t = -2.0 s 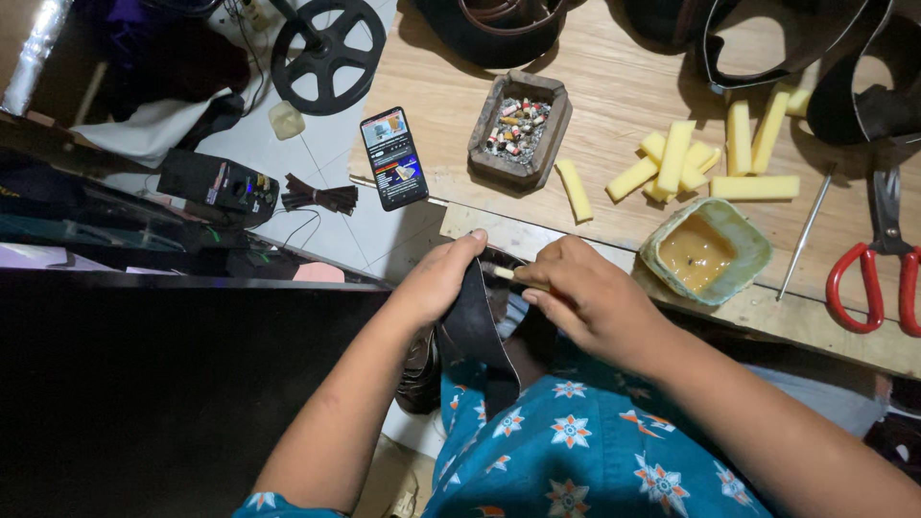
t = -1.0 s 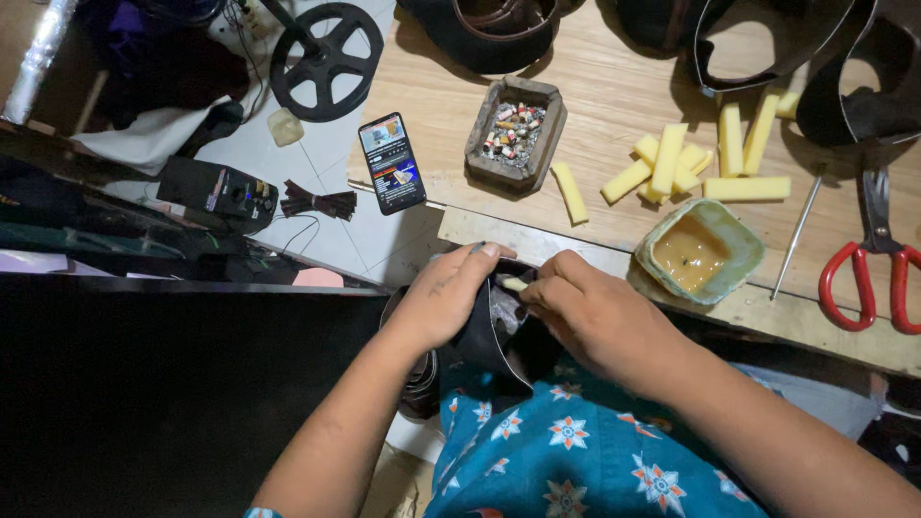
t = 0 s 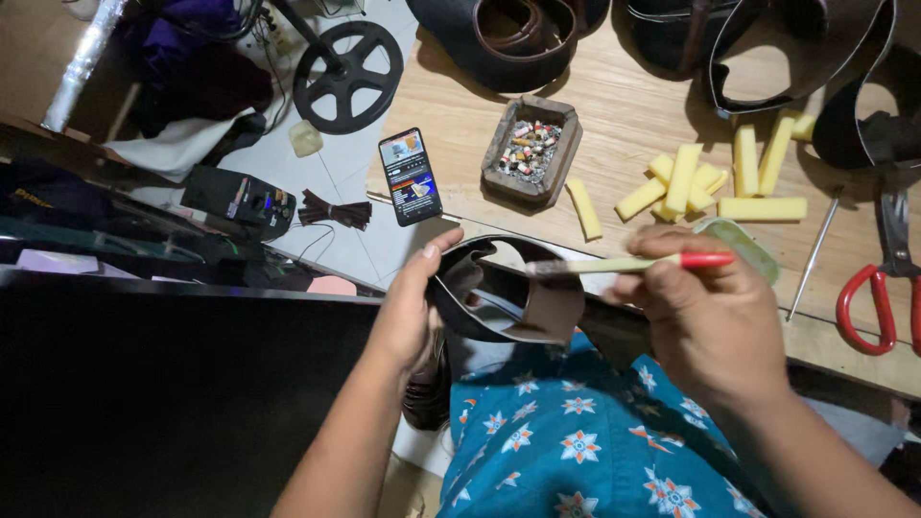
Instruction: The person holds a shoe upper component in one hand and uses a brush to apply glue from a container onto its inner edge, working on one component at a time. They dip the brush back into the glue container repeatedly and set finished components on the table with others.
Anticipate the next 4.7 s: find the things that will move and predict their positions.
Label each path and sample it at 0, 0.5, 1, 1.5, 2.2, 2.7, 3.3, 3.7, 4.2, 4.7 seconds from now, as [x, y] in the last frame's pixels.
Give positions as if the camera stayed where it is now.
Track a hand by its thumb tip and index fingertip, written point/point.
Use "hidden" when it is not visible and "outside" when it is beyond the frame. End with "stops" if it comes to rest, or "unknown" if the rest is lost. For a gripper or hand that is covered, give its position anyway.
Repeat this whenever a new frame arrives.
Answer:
dark leather shoe upper: [504, 292] [519, 290] [522, 299] [521, 321] [555, 310] [505, 312] [518, 303] [539, 320] [543, 347] [541, 345]
glue brush with cream and red handle: [626, 265] [567, 311] [546, 308] [559, 295] [541, 333] [764, 264] [798, 310] [556, 315] [551, 321] [538, 360]
left hand: [431, 248]/[462, 235] [442, 269]/[476, 246] [452, 280]/[486, 254] [461, 292]/[493, 270] [471, 298]/[507, 264] [398, 283]/[438, 256] [410, 275]/[446, 248] [445, 283]/[483, 254] [451, 287]/[502, 270] [455, 288]/[501, 264]
right hand: [660, 262]/[654, 244] [566, 325]/[570, 309] [549, 329]/[544, 311] [583, 347]/[574, 330] [559, 358]/[545, 343] [760, 280]/[769, 255] [780, 325]/[780, 303] [572, 337]/[558, 308] [571, 349]/[554, 327] [571, 378]/[552, 363]

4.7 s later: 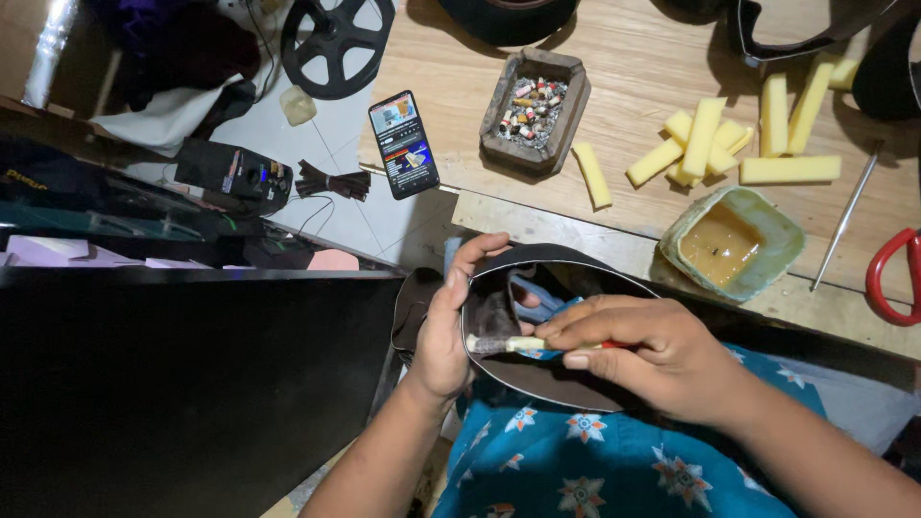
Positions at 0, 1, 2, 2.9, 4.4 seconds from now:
dark leather shoe upper: [547, 328] [528, 315] [527, 320] [495, 316] [491, 308]
glue brush with cream and red handle: [544, 344] [595, 312] [552, 296] [548, 307] [572, 312]
left hand: [454, 270]/[503, 242] [453, 267]/[485, 238] [486, 267]/[499, 249] [487, 309]/[478, 263] [451, 334]/[444, 280]
right hand: [579, 362]/[559, 347] [618, 308]/[608, 297] [591, 368]/[563, 333] [548, 328]/[534, 309] [596, 327]/[588, 312]

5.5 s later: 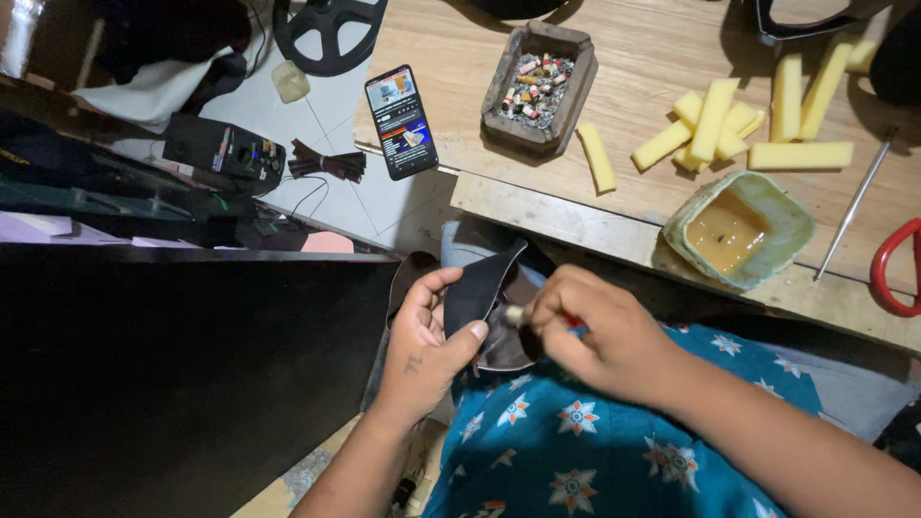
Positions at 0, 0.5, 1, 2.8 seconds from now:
dark leather shoe upper: [489, 305] [495, 296] [550, 213] outside
glue brush with cream and red handle: [535, 318] [742, 256] [778, 343] outside
left hand: [478, 328]/[461, 273] [420, 297]/[439, 263] [468, 251]/[471, 189] [538, 188]/[523, 201]
right hand: [549, 331]/[549, 322] [747, 265]/[790, 222] [719, 346]/[720, 303] outside

